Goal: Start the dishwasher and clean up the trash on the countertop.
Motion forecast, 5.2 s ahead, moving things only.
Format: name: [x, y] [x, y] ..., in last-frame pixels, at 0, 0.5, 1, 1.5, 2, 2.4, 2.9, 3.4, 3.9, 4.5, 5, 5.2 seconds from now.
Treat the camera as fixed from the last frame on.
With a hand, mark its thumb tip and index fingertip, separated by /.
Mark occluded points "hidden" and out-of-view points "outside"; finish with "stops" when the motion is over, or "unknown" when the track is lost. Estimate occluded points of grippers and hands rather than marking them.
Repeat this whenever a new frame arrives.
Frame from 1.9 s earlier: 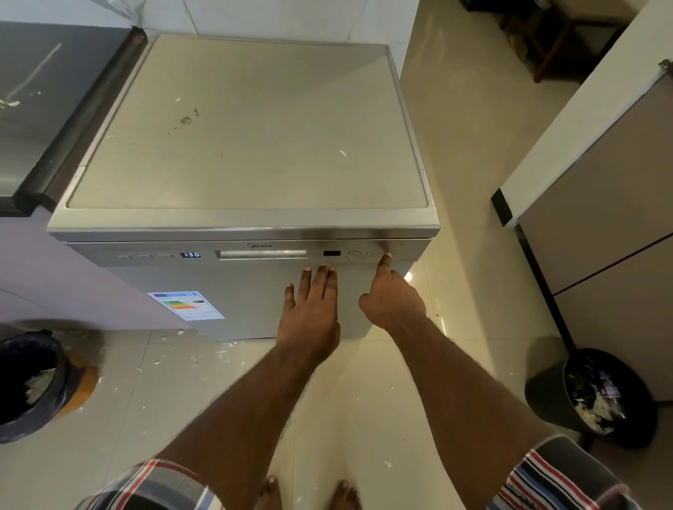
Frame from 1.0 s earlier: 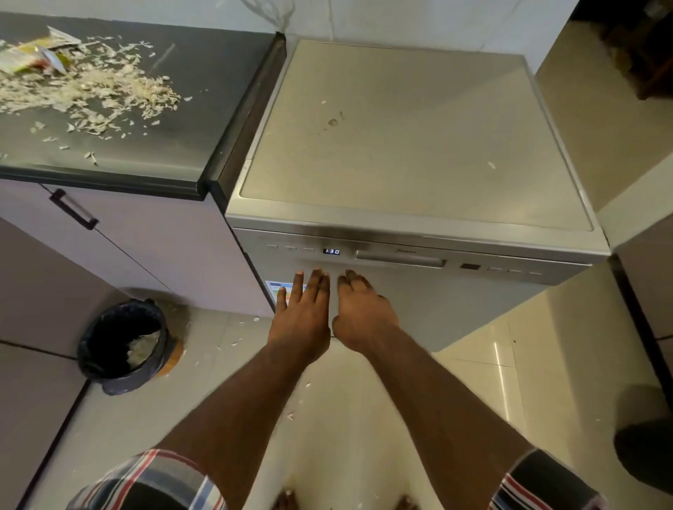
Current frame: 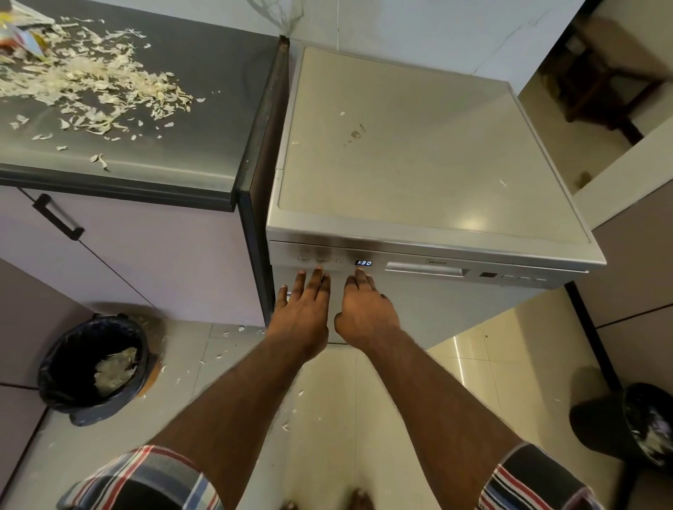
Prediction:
white and yellow snack wrapper: [17, 23] [17, 23] [17, 23] [17, 23] [17, 23] [17, 23] outside [14, 12] outside outside outside outside
left hand: [323, 318]/[325, 271] [322, 322]/[309, 269] [240, 311]/[203, 248] [49, 233]/[5, 166] [9, 147]/outside outside outside outside outside outside outside outside
right hand: [336, 313]/[351, 271] [315, 323]/[330, 273] [225, 305]/[237, 248] [64, 225]/[93, 163] [66, 141]/[96, 112] [7, 73]/[26, 42] outside outside outside outside outside outside

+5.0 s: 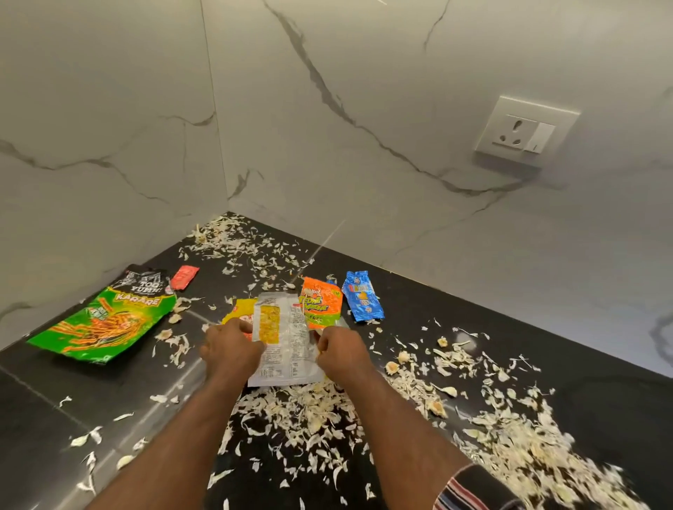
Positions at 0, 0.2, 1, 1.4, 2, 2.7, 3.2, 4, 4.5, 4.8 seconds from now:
white and yellow snack wrapper: [284, 339] [278, 338] [243, 349] [257, 379] [236, 328] [240, 327] hidden hidden hidden hidden
yellow Bingo snack wrapper: [242, 310] [236, 319] [291, 355] [261, 396] [245, 368] [228, 336] hidden hidden hidden hidden
orange snack wrapper: [321, 303] [316, 305] [350, 273] [273, 334] [278, 343] [287, 325] [281, 334] [244, 317] [240, 306] [251, 343]
small blue wrapper: [363, 295] [363, 295] [363, 295] [363, 295] [359, 299] [264, 333] [254, 338] [212, 321] [207, 315] hidden
green and black Karare snack bag: [108, 318] [108, 318] [108, 318] [108, 318] [108, 318] [108, 318] [108, 318] [112, 314] [169, 290] [224, 300]
left hand: [262, 344]/[250, 331] [248, 349]/[245, 340] [208, 359]/[213, 356] [231, 344]/[230, 343] [240, 355]/[231, 340] [254, 345]/[217, 334] [238, 357]/[236, 347] [146, 362]/[148, 341] [163, 332]/[175, 311] [226, 342]/[239, 327]
right hand: [330, 355]/[324, 352] [342, 349]/[336, 346] [358, 309]/[357, 303] [303, 356]/[300, 334] [349, 323]/[368, 316] [274, 357]/[270, 361] [282, 335]/[308, 306] [229, 339]/[239, 325] [218, 327]/[229, 313] [231, 305]/[239, 308]

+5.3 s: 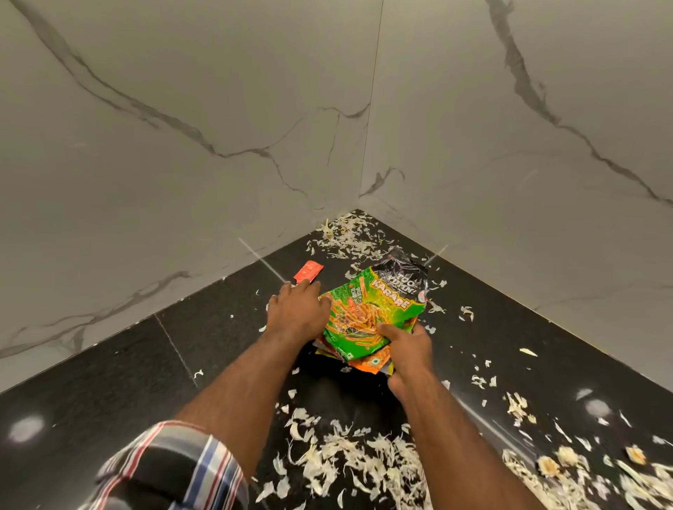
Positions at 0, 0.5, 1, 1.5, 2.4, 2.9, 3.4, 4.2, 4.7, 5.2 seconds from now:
yellow Bingo snack wrapper: [387, 369] [331, 352] [337, 362] [346, 372] hidden hidden hidden hidden hidden hidden
orange snack wrapper: [368, 362] [374, 356] [382, 367] [393, 379] [403, 390] [440, 502] outside outside outside hidden
green and black Karare snack bag: [370, 308] [373, 307] [378, 315] [387, 324] [406, 313] [424, 382] outside outside outside outside
small red wrapper: [308, 272] [316, 272] [325, 279] [324, 279] [404, 343] [415, 409] outside outside outside outside
left hand: [326, 295]/[317, 284] [329, 281]/[316, 283] [329, 283]/[324, 282] [345, 302]/[339, 283] [399, 362]/[400, 346] [395, 409]/[347, 348] outside outside outside outside
right hand: [374, 328]/[386, 318] [377, 323]/[389, 311] [384, 333]/[395, 320] [396, 342]/[408, 331] [421, 329]/[409, 329] [433, 458]/[441, 410] outside outside outside outside

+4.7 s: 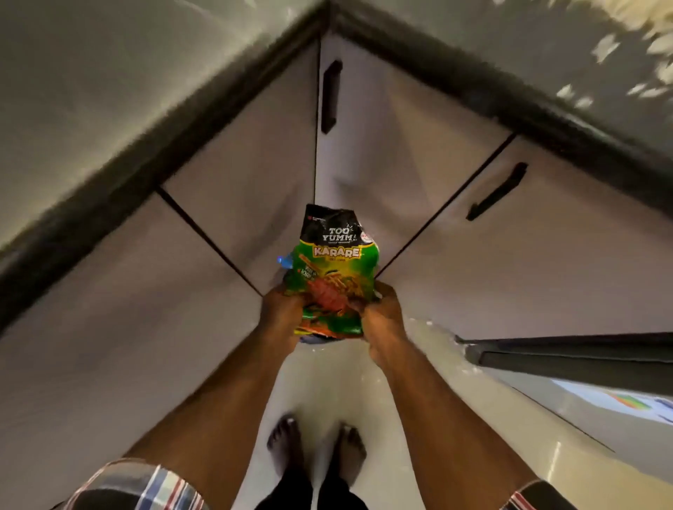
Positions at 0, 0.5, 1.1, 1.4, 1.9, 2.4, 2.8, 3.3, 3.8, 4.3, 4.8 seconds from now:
green and black Karare snack bag: [332, 271] [335, 298] [344, 285] stops
pile of pale dry peels: [636, 26] [636, 26] [636, 26] [636, 26] [636, 26] [636, 26] [636, 26] outside outside outside outside
left hand: [320, 300]/[313, 288] [325, 304]/[310, 292] [333, 312]/[319, 284] [353, 279]/[334, 243] [509, 152]/[474, 71] [608, 79]/[590, 25] [601, 44]/outside outside outside outside outside
right hand: [345, 300]/[359, 275] [343, 314]/[345, 298] [330, 314]/[344, 292] [342, 298]/[363, 253] [538, 190]/[591, 121] outside outside outside outside outside outside

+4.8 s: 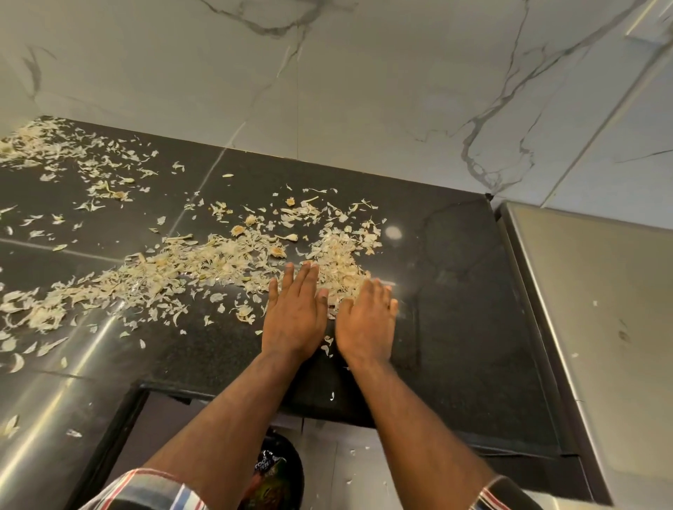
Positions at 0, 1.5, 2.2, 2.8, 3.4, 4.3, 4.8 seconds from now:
pile of pale dry peels: [279, 265] [270, 262] [278, 258] [288, 262] [280, 263] [235, 256] [217, 256]
left hand: [323, 288]/[312, 262] [279, 276]/[259, 253] [292, 249]/[270, 230] [289, 242]/[268, 224] [267, 246]/[247, 228] [198, 289]/[187, 265] [146, 296]/[134, 270]
right hand: [349, 295]/[371, 275] [358, 237]/[386, 227] [333, 216]/[345, 207] [308, 214]/[306, 204] [295, 216]/[289, 205] [248, 270]/[277, 253] [216, 267]/[240, 238]

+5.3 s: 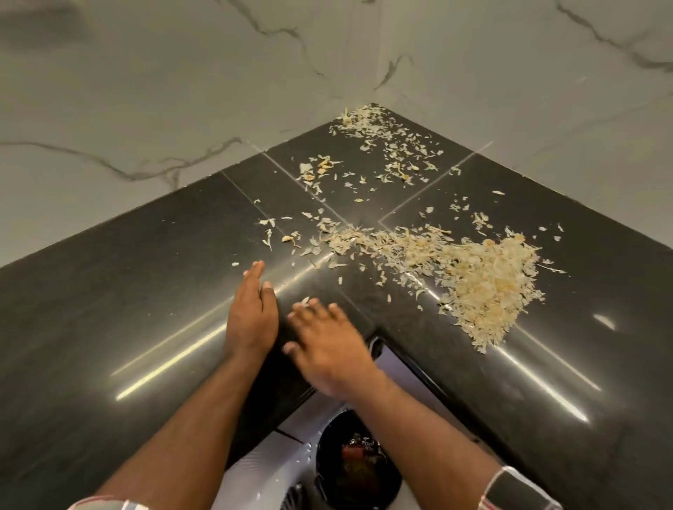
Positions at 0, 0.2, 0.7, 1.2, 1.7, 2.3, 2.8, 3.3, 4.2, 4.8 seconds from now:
left hand: [264, 284]/[259, 263] [246, 292]/[239, 271] [233, 276]/[230, 255] [220, 252]/[219, 234] [234, 240]/[232, 224] [265, 247]/[250, 229] [316, 213]/[294, 196] [277, 198]/[255, 187] [351, 204]/[348, 182] [397, 238]/[397, 219]
right hand: [290, 344]/[294, 313] [324, 301]/[339, 273] [313, 278]/[339, 258] [284, 256]/[311, 239] [261, 244]/[283, 224] [350, 254]/[371, 237] [345, 230]/[357, 210] [326, 205]/[336, 188] [348, 190]/[357, 177] [378, 184]/[384, 172]

